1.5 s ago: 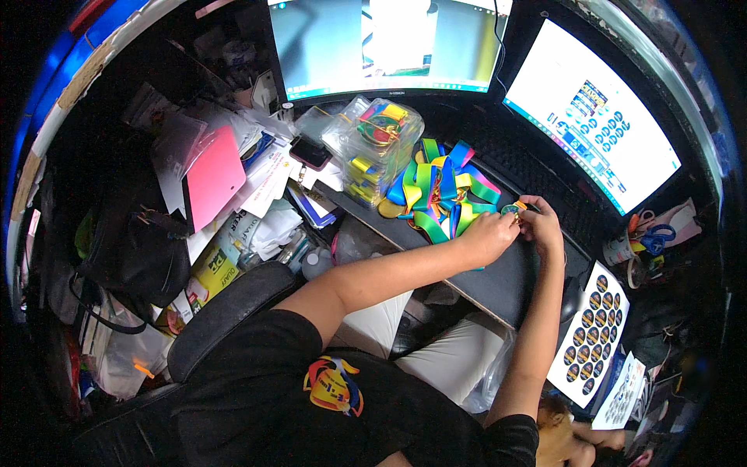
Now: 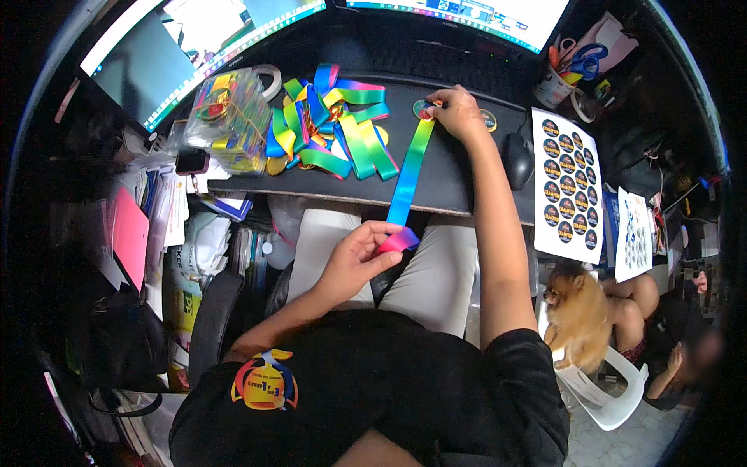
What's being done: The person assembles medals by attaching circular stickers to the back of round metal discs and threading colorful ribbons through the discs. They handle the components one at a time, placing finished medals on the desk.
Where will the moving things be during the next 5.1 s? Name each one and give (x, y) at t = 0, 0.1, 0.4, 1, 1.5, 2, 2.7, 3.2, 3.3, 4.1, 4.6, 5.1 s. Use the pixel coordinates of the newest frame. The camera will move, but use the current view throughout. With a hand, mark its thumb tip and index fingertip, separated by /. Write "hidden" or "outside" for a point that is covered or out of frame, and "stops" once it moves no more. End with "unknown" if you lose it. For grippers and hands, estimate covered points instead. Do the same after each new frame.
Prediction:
green-faced medal with rainbow ribbon: (424, 110) (423, 107) (425, 107) (423, 107) (418, 130) (419, 130) (419, 129) (418, 126) (425, 114) (434, 109) stops
left hand: (398, 255)/(397, 227) (396, 254)/(398, 229) (394, 249)/(388, 228) (411, 257)/(414, 237) (412, 251)/(410, 239) (402, 234)/(401, 236) (405, 224)/(406, 229) stops
right hand: (427, 111)/(432, 99) (427, 107)/(432, 94) (437, 202)/(429, 189) (417, 242)/(417, 226) (478, 208)/(474, 194) (432, 156)/(431, 145) (442, 135)/(442, 121) (415, 137)/(430, 123) (424, 122)/(432, 112) (450, 125)/(439, 121) (445, 130)/(434, 123) (439, 133)/(437, 126)

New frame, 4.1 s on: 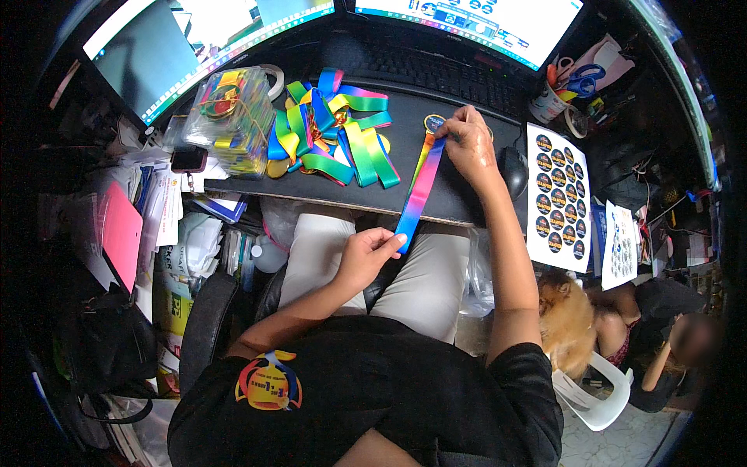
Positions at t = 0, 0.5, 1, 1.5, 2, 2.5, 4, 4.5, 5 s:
green-faced medal with rainbow ribbon: (435, 124) (436, 124) (436, 124) (436, 124) (436, 128) (432, 145) (415, 240) (428, 221) (423, 218)
left hand: (402, 240)/(401, 244) (403, 240)/(401, 246) (401, 239)/(399, 244) (400, 238)/(398, 245) (402, 245)/(400, 252) (393, 248)/(396, 226) (444, 187)/(457, 205) (446, 186)/(451, 196) (445, 170)/(452, 188)
right hand: (449, 140)/(440, 136) (444, 145)/(433, 137) (438, 147)/(436, 140) (454, 149)/(443, 138) (416, 213)/(414, 230) (415, 236)/(415, 238) (464, 143)/(463, 148) (467, 139)/(475, 143) (467, 137)/(479, 139)

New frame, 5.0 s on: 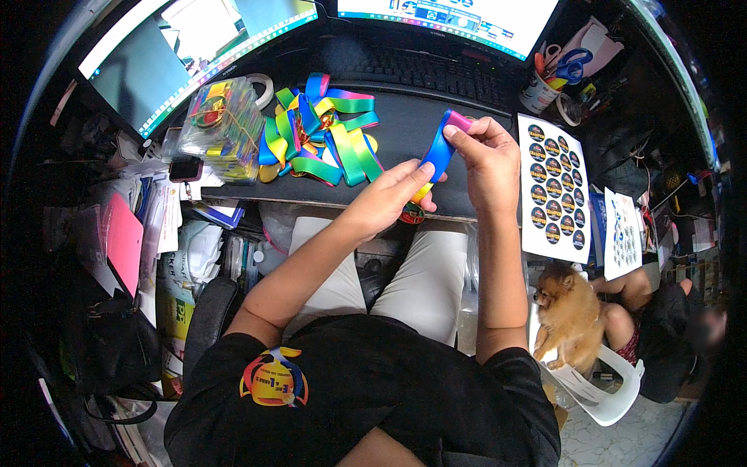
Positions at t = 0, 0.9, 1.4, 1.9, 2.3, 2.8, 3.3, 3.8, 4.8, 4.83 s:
green-faced medal with rainbow ribbon: (411, 214) (396, 135) (436, 138) (427, 146) (435, 156) (426, 158) (429, 147) (447, 220) (429, 192) (429, 192)
left hand: (429, 165)/(439, 182) (392, 139)/(398, 131) (422, 118)/(440, 109) (413, 121)/(432, 124) (431, 142)/(441, 131) (434, 160)/(434, 134) (439, 181)/(412, 114) (430, 197)/(459, 177) (400, 161)/(429, 149) (399, 160)/(428, 149)
right hand: (449, 130)/(462, 131) (476, 154)/(468, 151) (450, 199)/(441, 176) (439, 205)/(437, 204) (442, 188)/(446, 188) (455, 196)/(464, 175) (439, 211)/(439, 194) (438, 222)/(453, 209) (429, 203)/(415, 196) (428, 203)/(415, 196)

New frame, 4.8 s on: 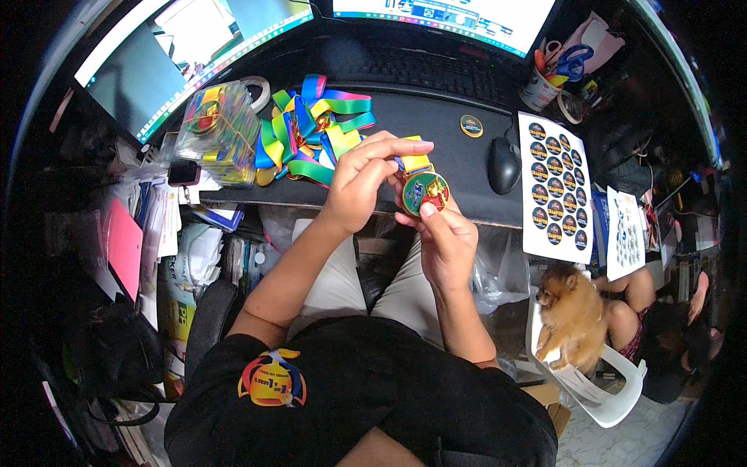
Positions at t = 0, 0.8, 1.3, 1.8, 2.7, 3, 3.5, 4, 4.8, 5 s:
green-faced medal with rainbow ribbon: (426, 195) (408, 157) (392, 125) (378, 116) stops
gold medal with rainbow ribbon: hidden hidden hidden hidden hidden (311, 91) (370, 211) (373, 266) (369, 227) (368, 222)
round black sticker: (472, 125) (472, 125) (472, 125) (472, 125) (472, 125) (472, 125) (472, 125) (469, 126) (454, 144) (440, 159)
rubber bands with round black sticker: hidden hidden hidden hidden hidden hidden hidden (468, 127) (450, 146) (436, 159)
left hand: (395, 163)/(425, 150) (413, 158)/(396, 107) (397, 156)/(398, 142) (396, 147)/(388, 132) (332, 134)/(324, 124) (323, 116)/(308, 110) (355, 191)/(356, 180) (370, 238)/(387, 253) (361, 201)/(370, 209) (357, 198)/(370, 205)
right hand: (425, 205)/(412, 199) (410, 122)/(415, 132) (392, 103)/(399, 109) (377, 97)/(384, 101) (344, 116)/(338, 96) (314, 84)/(313, 75) (386, 175)/(364, 160) (470, 128)/(476, 114) (453, 150)/(462, 128) (441, 165)/(451, 134)

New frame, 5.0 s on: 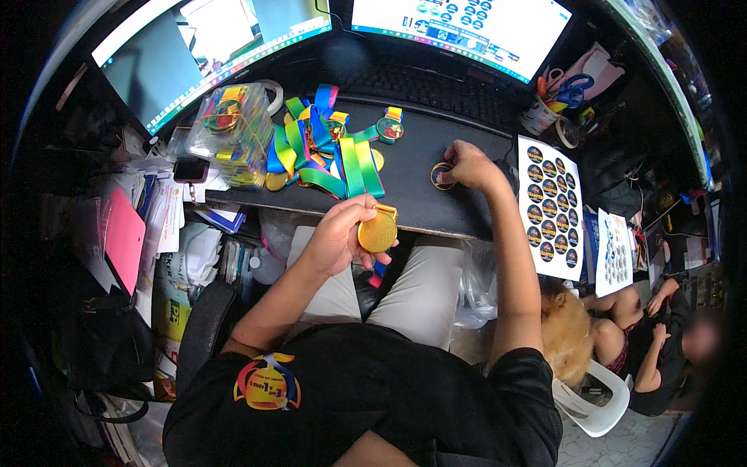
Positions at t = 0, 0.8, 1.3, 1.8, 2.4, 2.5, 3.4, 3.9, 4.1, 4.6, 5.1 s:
gold medal with rainbow ribbon: (376, 232) (384, 212) (398, 203) (402, 192) (399, 194) (399, 194) (403, 198) (411, 201) (413, 200) (419, 198) (419, 198)
round black sticker: (442, 176) (423, 186) (429, 181) (402, 191) (399, 193) (399, 193) (406, 203) (412, 202) (414, 201) (420, 199) (421, 198)
rubber bands with round black sticker: (441, 176) (422, 187) stops
left hand: (367, 209)/(379, 217) (377, 211)/(390, 200) (390, 201)/(398, 194) (402, 198)/(402, 188) (399, 203)/(395, 197) (399, 203)/(395, 196) (396, 206)/(396, 189) (397, 199)/(403, 184) (402, 197)/(405, 181) (410, 193)/(415, 181) (408, 190)/(414, 180)
right hand: (443, 182)/(453, 154) (424, 181)/(432, 173) (432, 176)/(434, 171) (414, 194)/(418, 177) (410, 200)/(412, 184) (409, 201)/(412, 184) (414, 206)/(423, 197) (420, 205)/(423, 199) (427, 203)/(427, 199) (437, 200)/(432, 195) (439, 197)/(432, 196)

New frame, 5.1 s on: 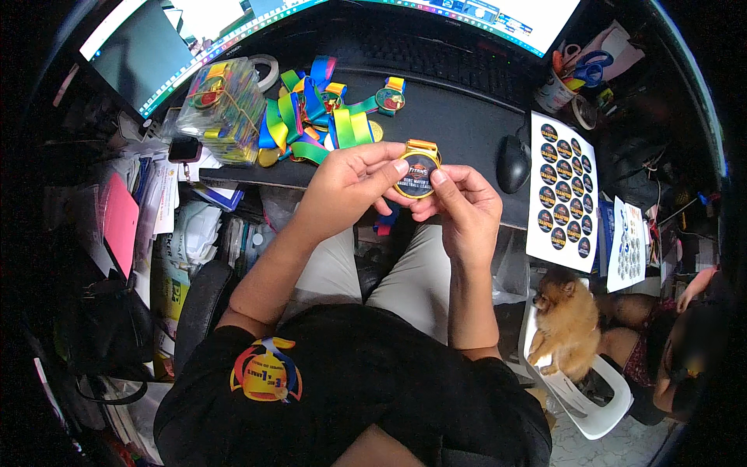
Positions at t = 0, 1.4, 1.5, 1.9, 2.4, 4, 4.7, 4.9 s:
gold medal with rainbow ribbon: (417, 174) (417, 179) (422, 182) (408, 205) (404, 190) (416, 229) (425, 241) (421, 234)
round black sticker: (417, 174) (417, 181) (422, 182) (408, 209) (405, 192) (416, 229) (425, 241) (421, 234)
left hand: (403, 165)/(412, 154) (405, 174)/(413, 161) (408, 182)/(414, 166) (406, 183)/(426, 182) (398, 178)/(416, 143) (426, 234)/(436, 209) (429, 227)/(448, 221) (417, 205)/(444, 211)
right hand: (438, 173)/(431, 172) (425, 173)/(431, 175) (419, 177)/(435, 173) (425, 193)/(419, 179) (424, 198)/(424, 193) (545, 264)/(540, 249) (560, 245)/(552, 242) (549, 254)/(530, 263)

